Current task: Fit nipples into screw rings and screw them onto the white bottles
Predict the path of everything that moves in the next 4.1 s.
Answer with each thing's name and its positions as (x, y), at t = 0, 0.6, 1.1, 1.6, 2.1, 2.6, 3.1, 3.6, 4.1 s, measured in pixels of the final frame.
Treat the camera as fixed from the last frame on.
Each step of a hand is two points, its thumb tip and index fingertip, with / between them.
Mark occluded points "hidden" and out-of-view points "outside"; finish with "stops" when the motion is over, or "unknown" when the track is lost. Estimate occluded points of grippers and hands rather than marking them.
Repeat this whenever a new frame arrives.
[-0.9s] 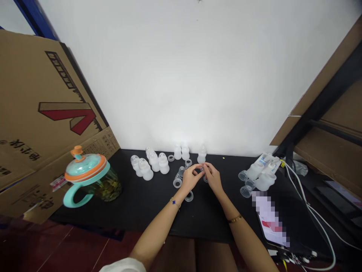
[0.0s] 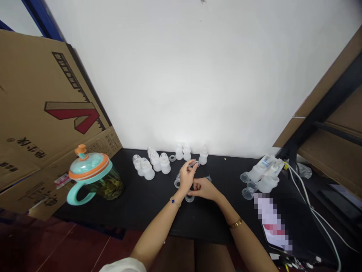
clear silicone nipple: (192, 165) (192, 164) (191, 164) (192, 166) (193, 166) (193, 166) (195, 168) (196, 168) (198, 169)
translucent screw ring: (189, 196) (192, 186) (201, 168) (206, 164) stops
left hand: (197, 164)/(196, 161) (197, 163)/(195, 160) (195, 163)/(194, 160) (198, 166)/(195, 161) (198, 165)/(196, 162) (199, 165)/(198, 162) (202, 167)/(198, 164) stops
right hand: (188, 193)/(194, 191) (191, 192)/(192, 186) (201, 171)/(203, 165) (205, 167)/(208, 161) stops

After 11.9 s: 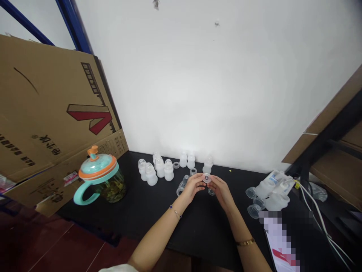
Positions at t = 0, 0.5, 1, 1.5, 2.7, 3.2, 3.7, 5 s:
right hand: (211, 177)/(209, 176) (211, 177)/(208, 177) (210, 177)/(209, 177) (206, 180)/(205, 178) (203, 182)/(204, 178) (207, 179)/(208, 177) stops

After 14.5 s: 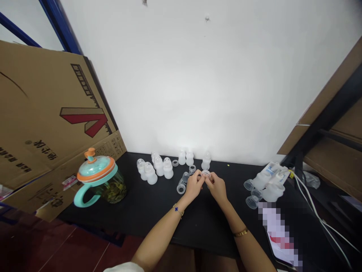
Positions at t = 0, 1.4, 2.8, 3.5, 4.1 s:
left hand: (205, 175)/(204, 179) (203, 173)/(203, 172) (203, 173)/(203, 173) (204, 172)/(204, 170) (203, 171)/(205, 168)
right hand: (206, 176)/(210, 183) (205, 175)/(206, 172) (205, 174)/(202, 173) stops

